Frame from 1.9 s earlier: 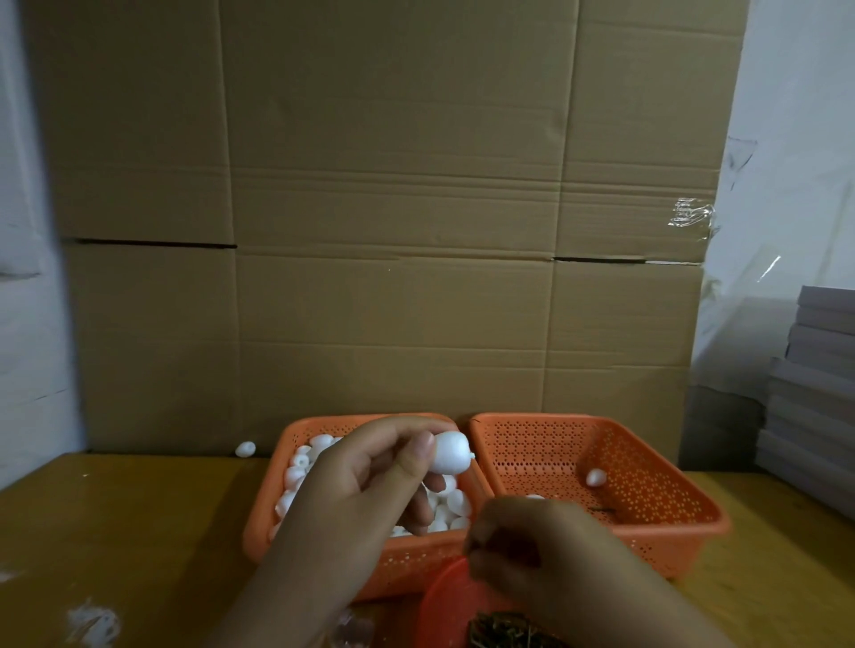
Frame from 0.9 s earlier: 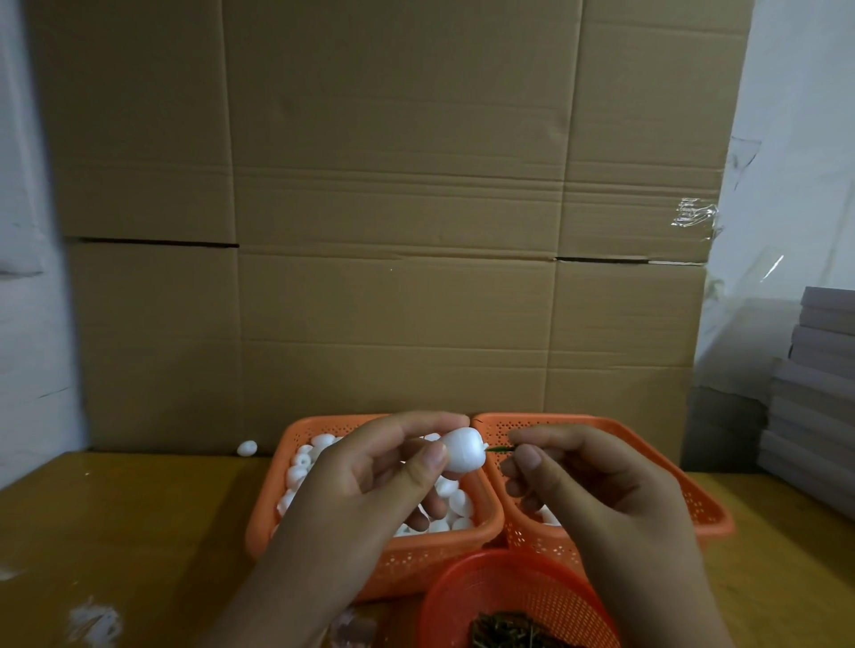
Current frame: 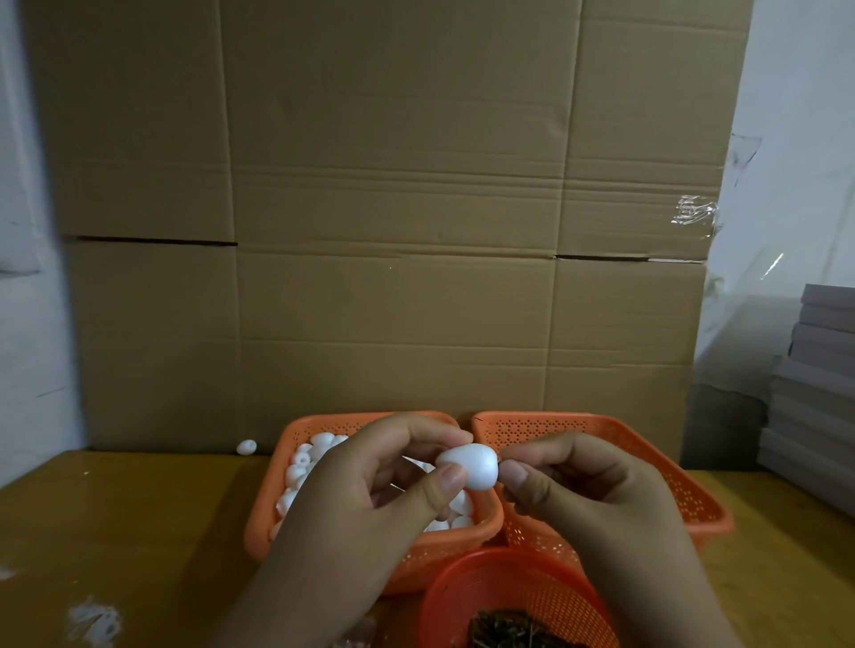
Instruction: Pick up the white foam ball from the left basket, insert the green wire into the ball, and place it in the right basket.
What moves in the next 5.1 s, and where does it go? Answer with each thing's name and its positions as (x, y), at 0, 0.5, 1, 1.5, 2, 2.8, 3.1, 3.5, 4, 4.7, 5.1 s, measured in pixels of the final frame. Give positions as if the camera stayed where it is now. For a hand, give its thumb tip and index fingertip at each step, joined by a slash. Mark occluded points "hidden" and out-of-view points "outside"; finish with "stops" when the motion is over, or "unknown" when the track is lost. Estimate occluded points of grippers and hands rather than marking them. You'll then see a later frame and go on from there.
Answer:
white foam ball: (470, 466) (467, 470) (469, 467) (477, 463) (473, 471) (498, 453) (514, 441) (549, 437) hidden hidden (524, 445)
short green wire: (501, 462) (497, 467) (501, 467) (481, 497) (461, 526) (489, 488) (496, 482) hidden hidden hidden hidden
left hand: (462, 482)/(477, 441) (454, 477)/(474, 438) (468, 466)/(474, 437) (464, 479)/(473, 427) (471, 481)/(481, 427) (488, 500)/(507, 516) (490, 502)/(506, 491) (435, 484)/(451, 490) unknown
right hand: (502, 493)/(491, 467) (498, 498)/(484, 480) (512, 491)/(489, 471) (494, 496)/(470, 452) (456, 508)/(447, 456) (515, 462)/(482, 440) (537, 451)/(506, 426) (559, 436)/(538, 429) unknown

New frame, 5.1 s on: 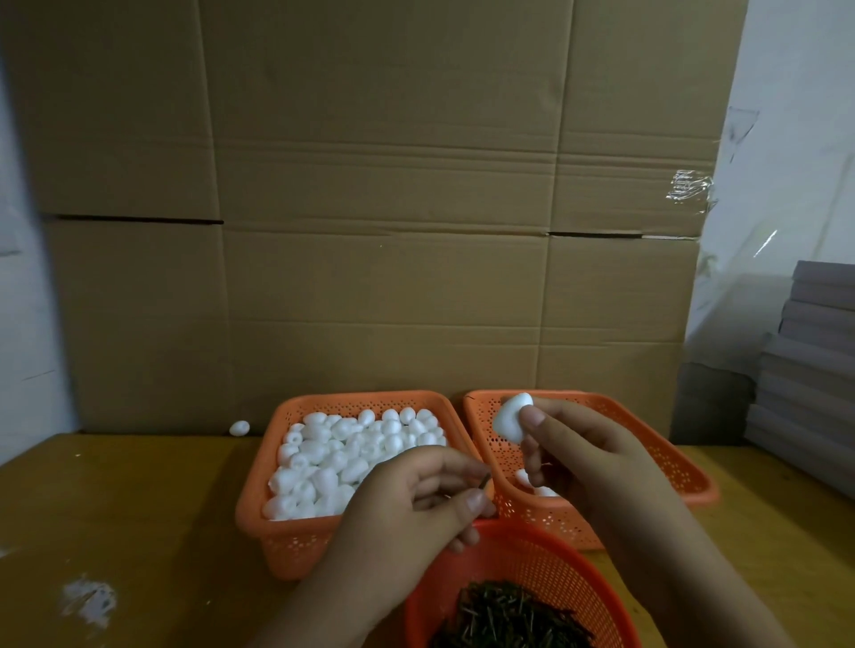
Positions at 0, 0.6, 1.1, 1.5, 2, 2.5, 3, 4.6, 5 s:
white foam ball: (512, 417) (497, 426) (490, 430) (483, 433) (483, 438) (477, 439) (460, 419) hidden (574, 492)
short green wire: (485, 481) (483, 458) (472, 453) (465, 454) (470, 462) (462, 462) (457, 447) hidden hidden
left hand: (476, 494)/(488, 475) (473, 464)/(451, 461) (466, 461)/(463, 447) (460, 458)/(467, 461) (470, 466)/(473, 476) (461, 461)/(469, 475) (461, 451)/(461, 453) (376, 462)/(387, 445) (397, 495)/(360, 538)
right hand: (526, 417)/(503, 430) (512, 427)/(483, 427) (505, 426)/(470, 434) (498, 438)/(471, 427) (492, 443)/(470, 436) (489, 445)/(463, 439) (468, 450)/(445, 430) (563, 469)/(544, 440) unknown

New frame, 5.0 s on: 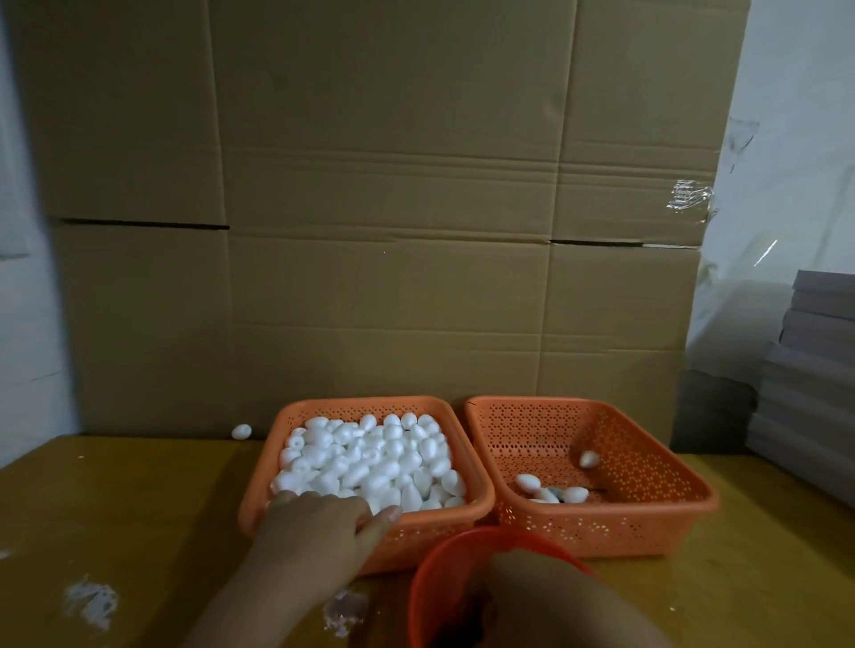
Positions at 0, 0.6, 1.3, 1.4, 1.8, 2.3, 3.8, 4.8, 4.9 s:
white foam ball: hidden hidden hidden hidden hidden (357, 508) (396, 413) (400, 409) (398, 404)
left hand: (398, 499)/(361, 542) (415, 528)/(396, 523) (416, 536)/(370, 537) (414, 535)/(372, 540) (394, 529)/(367, 525) (376, 512)/(390, 514) (406, 421)/(406, 400) (412, 426)/(403, 418) (402, 403)/(417, 381)

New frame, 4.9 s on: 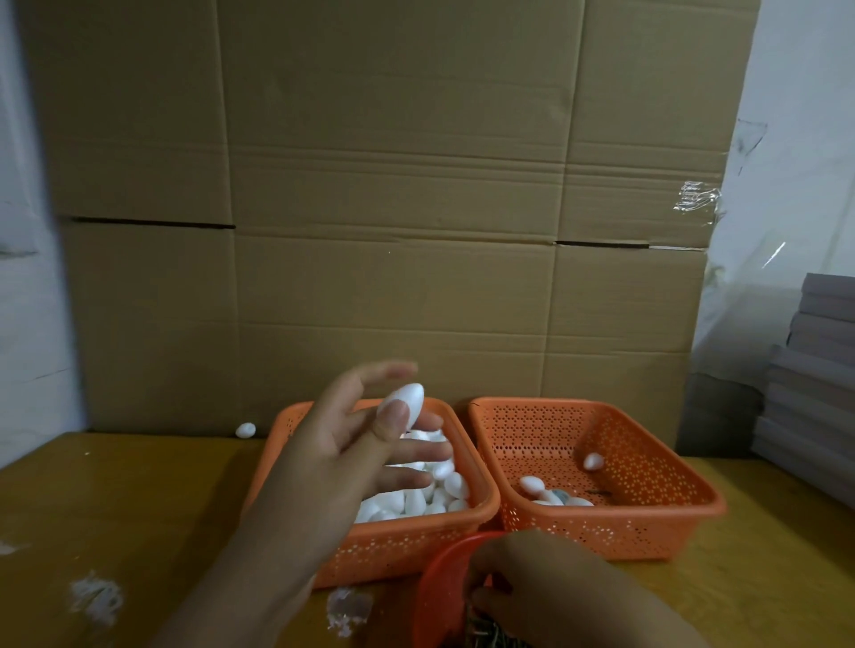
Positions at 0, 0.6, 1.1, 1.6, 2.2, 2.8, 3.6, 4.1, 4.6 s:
white foam ball: (403, 405) (426, 410) (453, 389) (426, 398) (365, 398) (381, 387) (451, 423) (469, 439) (471, 446)
left hand: (408, 404)/(423, 382) (413, 390)/(457, 399) (429, 410)/(447, 355) (432, 414)/(447, 370) (422, 379)/(429, 392) (427, 416)/(401, 334) (474, 465)/(502, 389) (494, 482)/(514, 388) (498, 477)/(492, 434)
right hand: (464, 575)/(447, 568) (459, 578)/(445, 572) (460, 587)/(444, 585) (455, 584)/(440, 587) (455, 581)/(436, 577) (474, 497)/(441, 471) (530, 436)/(498, 409) (515, 451)/(483, 417) (520, 459)/(495, 448)

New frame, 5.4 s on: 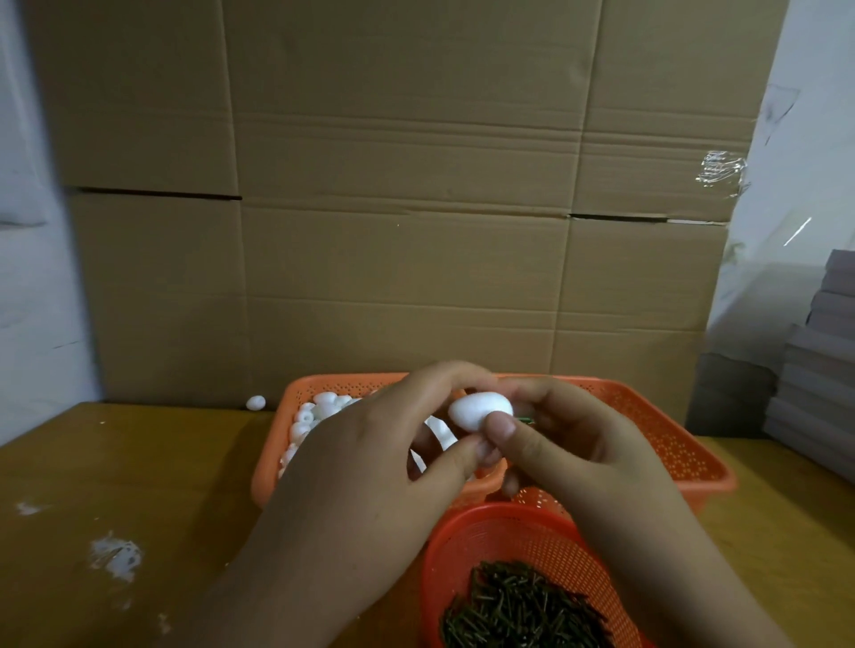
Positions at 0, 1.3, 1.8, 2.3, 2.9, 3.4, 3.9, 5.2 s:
white foam ball: (481, 412) (538, 452) stops
short green wire: (524, 420) (554, 461) (554, 461) (554, 461) hidden hidden hidden hidden
white foam ball: hidden hidden hidden hidden hidden (358, 405) (351, 388) (353, 371)
left hand: (515, 438)/(512, 381) (401, 495)/(352, 497) (398, 468)/(363, 489) (335, 455)/(357, 448) (377, 476)/(355, 496) (384, 402)/(391, 399) (384, 374)/(389, 389) (359, 351)/(380, 353)
right hand: (487, 429)/(465, 401) (489, 595)/(477, 584) (467, 590)/(461, 575) (456, 594)/(451, 578) (475, 559)/(481, 491) (454, 603)/(427, 545) (446, 550)/(438, 466) (431, 561)/(413, 476)

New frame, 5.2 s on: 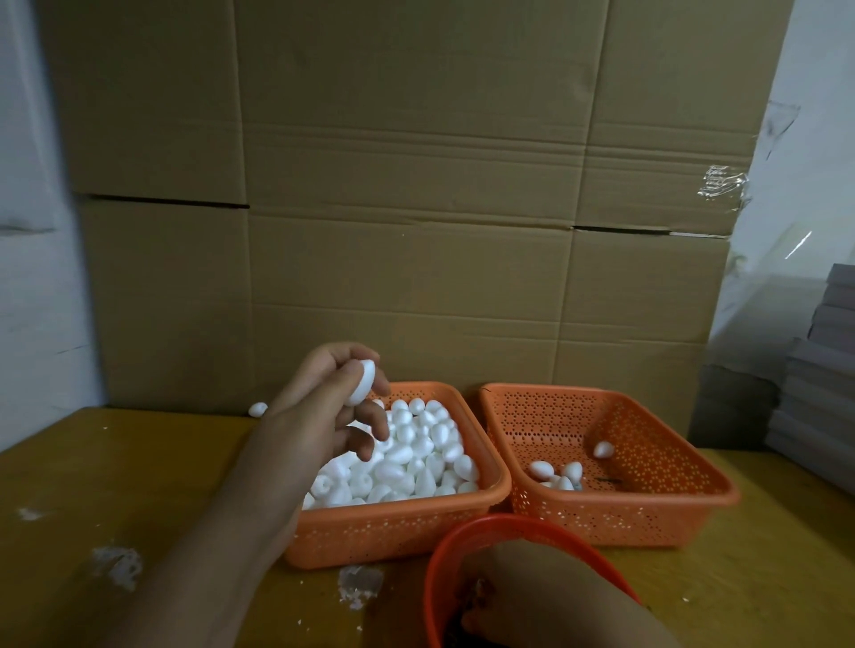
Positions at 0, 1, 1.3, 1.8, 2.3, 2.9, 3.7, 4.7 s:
white foam ball: (361, 382) (374, 395) (401, 395) (412, 388) (395, 384) (389, 382) (427, 393) (472, 418)
short green wire: hidden hidden hidden hidden (489, 561) (485, 554) hidden (499, 428)
left hand: (367, 362)/(388, 364) (385, 350)/(393, 392) (409, 398)/(437, 373) (424, 394)/(428, 369) (393, 362)/(429, 374) (382, 349)/(437, 355) (406, 390)/(437, 372) (461, 407)/(479, 392)
right hand: (435, 573)/(418, 487) (445, 627)/(447, 637) (444, 623)/(433, 615) (461, 604)/(450, 618) (472, 574)/(461, 559) (469, 562)/(452, 543) (460, 494)/(453, 482) (499, 434)/(508, 430)

